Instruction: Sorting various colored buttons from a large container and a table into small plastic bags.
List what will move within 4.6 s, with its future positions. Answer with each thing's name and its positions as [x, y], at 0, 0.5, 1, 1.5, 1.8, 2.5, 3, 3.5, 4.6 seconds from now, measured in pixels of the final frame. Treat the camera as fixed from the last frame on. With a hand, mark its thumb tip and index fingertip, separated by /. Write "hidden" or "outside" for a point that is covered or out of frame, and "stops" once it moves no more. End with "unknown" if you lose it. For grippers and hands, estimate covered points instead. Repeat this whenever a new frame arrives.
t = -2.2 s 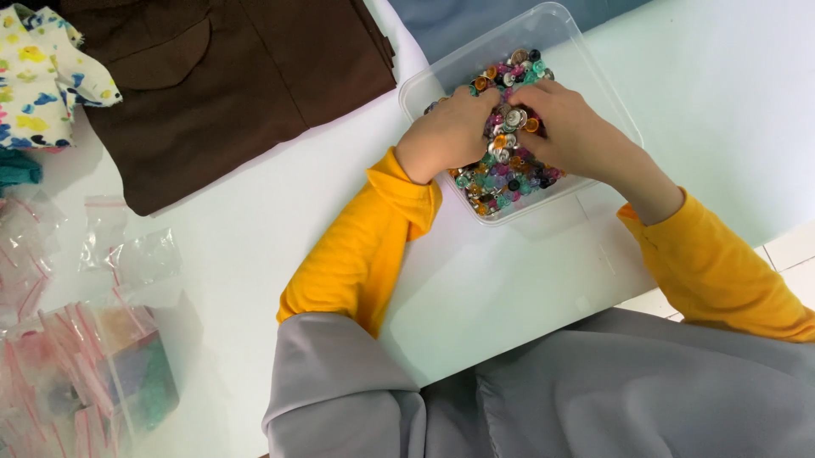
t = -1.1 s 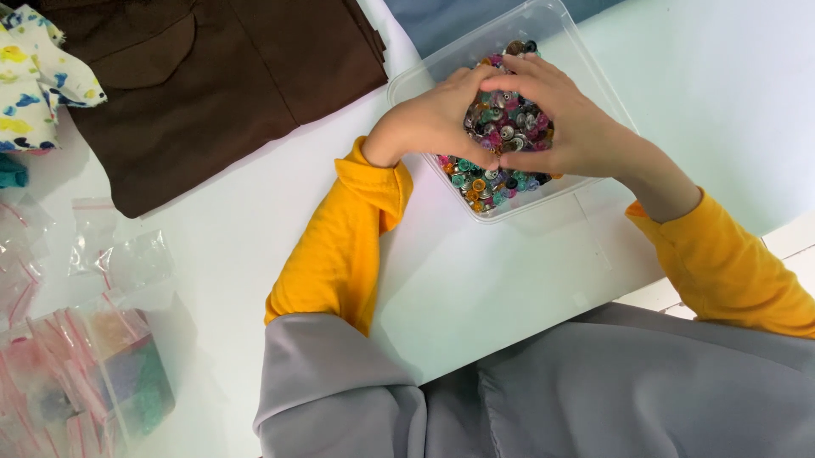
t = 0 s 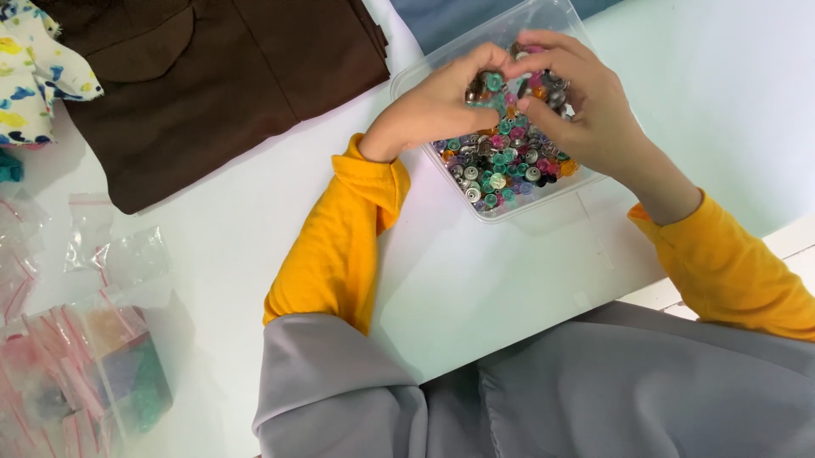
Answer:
left hand: [494, 116]/[513, 80] [492, 180]/[497, 108] [495, 110]/[503, 98] [507, 92]/[527, 44] [491, 104]/[531, 62] [466, 128]/[504, 100] [465, 122]/[504, 96] [464, 141]/[488, 120] [499, 98]/[498, 101]
right hand: [522, 99]/[510, 76] [501, 170]/[488, 76] [529, 91]/[518, 72] [533, 89]/[517, 63] [529, 85]/[525, 67] [531, 123]/[506, 108] [526, 107]/[513, 94] [517, 112]/[513, 109] [547, 83]/[527, 68]

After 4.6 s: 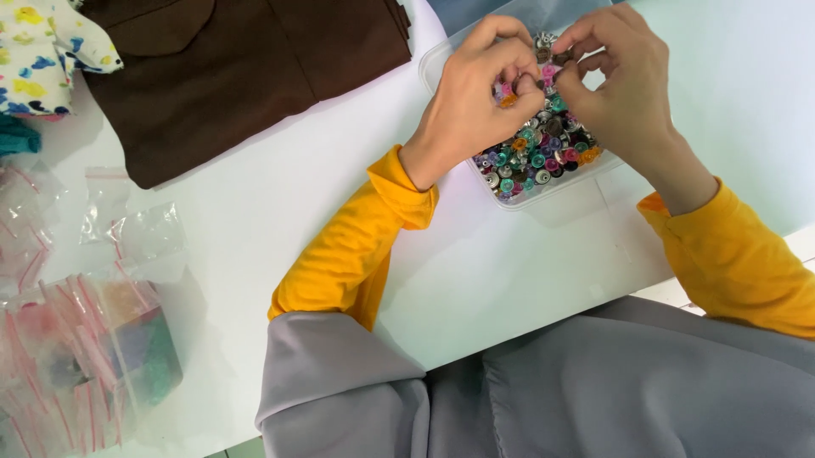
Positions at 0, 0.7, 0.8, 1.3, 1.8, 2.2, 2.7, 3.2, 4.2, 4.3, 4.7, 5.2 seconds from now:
round brown button: [560, 59] [368, 234] [365, 202] [365, 163] [367, 159] stops
left hand: [528, 81]/[528, 84] [334, 166]/[325, 159] [331, 175]/[318, 168] [334, 176]/[330, 176] [337, 178]/[335, 173] [338, 180]/[330, 178] [339, 183]/[329, 172] [335, 180]/[322, 163] [485, 96]/[494, 110] [487, 95]/[495, 108] [501, 97]/[499, 86] [506, 85]/[502, 71]
right hand: [577, 69]/[557, 53] [370, 242]/[358, 239] [363, 213]/[354, 206] [362, 173]/[358, 170] [364, 168]/[356, 164] [364, 167]/[358, 165] [364, 170]/[357, 163] [361, 201]/[350, 193] [514, 96]/[511, 82] [514, 97]/[513, 84] [525, 51]/[528, 57] [523, 45]/[515, 50]

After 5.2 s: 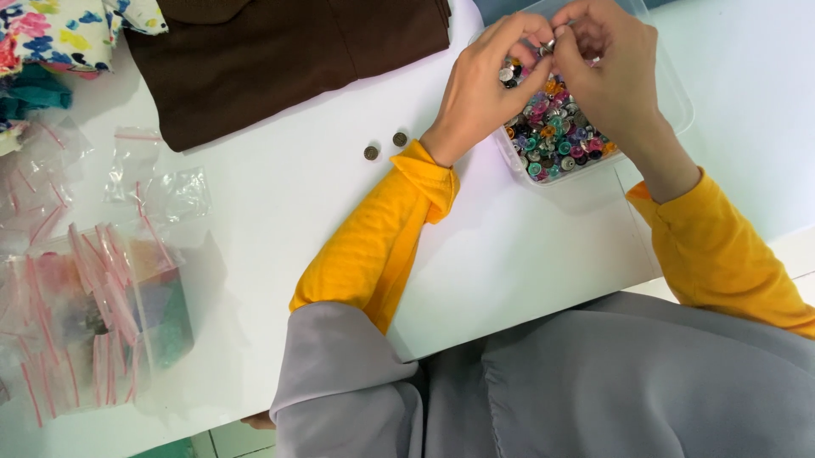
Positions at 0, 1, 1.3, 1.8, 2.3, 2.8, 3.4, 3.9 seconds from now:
round brown button: hidden [295, 160] [308, 169] [309, 169] [307, 176] stops
round brown button: [550, 46] [367, 154] [336, 163] stops
left hand: [547, 62]/[548, 45] [300, 165]/[294, 153] [313, 175]/[306, 162] [311, 174]/[305, 169] [310, 183]/[302, 179] stops
right hand: [563, 29]/[555, 33] [366, 169]/[357, 151] [333, 168]/[326, 157] [337, 162]/[334, 157] stops

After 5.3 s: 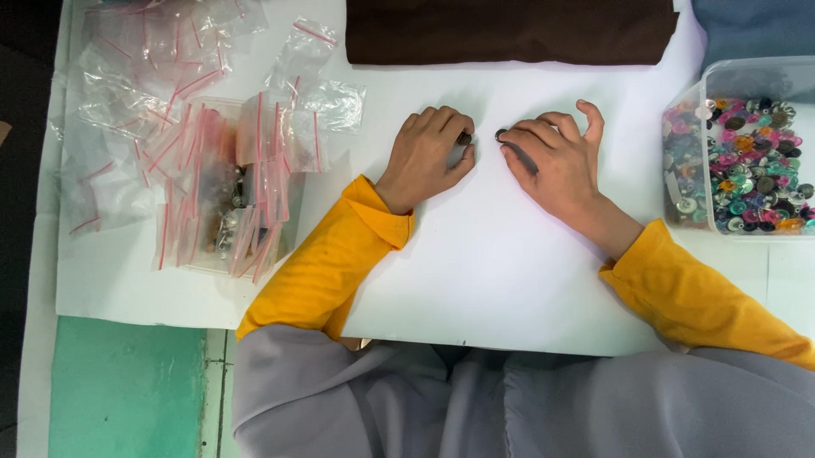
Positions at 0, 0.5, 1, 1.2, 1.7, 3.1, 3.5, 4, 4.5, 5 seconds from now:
round brown button: hidden hidden hidden hidden hidden hidden [809, 119] [546, 167] [536, 161] [535, 154]
round brown button: hidden hidden hidden hidden hidden hidden [812, 124] [602, 211] [571, 170] [569, 152]
left hand: [468, 146]/[470, 132] [476, 140]/[477, 119] [749, 172]/[769, 145] [707, 159]/[730, 158] [669, 148]/[704, 137] [770, 140]/[792, 132] [783, 123]/[804, 124] [538, 172]/[545, 156] [532, 171]/[533, 163] [528, 167]/[530, 164]
right hand: [504, 142]/[504, 139] [535, 156]/[537, 140] [802, 164]/[808, 126] [794, 185]/[793, 125] [751, 172]/[759, 130] [802, 139]/[795, 130] [812, 133]/[808, 121] [605, 218]/[599, 214] [571, 177]/[572, 169] [561, 162]/[570, 149]

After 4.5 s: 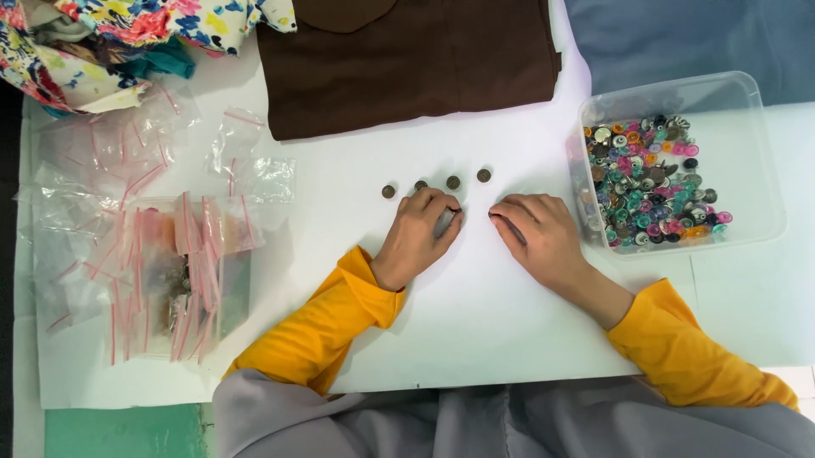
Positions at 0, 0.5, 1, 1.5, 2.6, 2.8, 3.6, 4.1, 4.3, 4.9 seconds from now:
round brown button: [456, 210] [456, 203] stops
round brown button: [492, 212] [486, 196] [493, 191] stops
left hand: [459, 217]/[458, 209] [455, 213]/[457, 210] [453, 208]/[456, 209] [452, 209]/[458, 206] [459, 210]/[462, 203] [461, 212]/[463, 201] [465, 211]/[464, 204] [515, 268]/[519, 248] [612, 247]/[630, 229] [599, 149]/[601, 169]
right hand: [495, 217]/[494, 210] [483, 205]/[488, 192] [495, 197]/[494, 193] [495, 199]/[493, 194] [493, 201]/[495, 192] [494, 201]/[493, 193] [495, 204]/[496, 192] [534, 309]/[533, 323] [695, 208]/[689, 203] [648, 182]/[649, 163]

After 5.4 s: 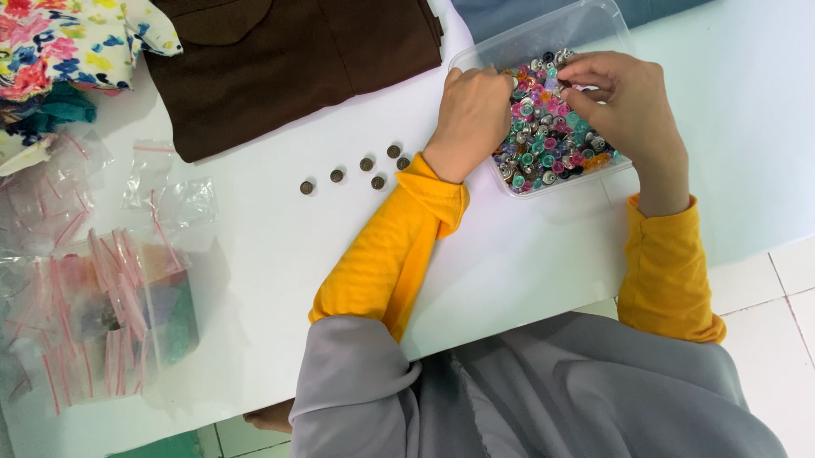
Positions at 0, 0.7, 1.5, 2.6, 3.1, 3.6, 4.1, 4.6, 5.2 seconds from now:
round brown button: [564, 85] [453, 139] [347, 190] stops
left hand: [485, 101]/[502, 97] [405, 165]/[412, 165] [305, 219]/[302, 213] [306, 216]/[301, 207] [335, 230]/[330, 218] [506, 131]/[514, 89] [500, 122]/[513, 123] [509, 86]/[526, 81] [505, 106]/[522, 106]
right hand: [566, 92]/[560, 75] [575, 98]/[568, 104] [336, 191]/[337, 198] [332, 196]/[331, 198] [341, 230]/[335, 224] [576, 95]/[543, 66] [538, 142]/[527, 74] [545, 102]/[539, 89] [547, 126]/[535, 110]

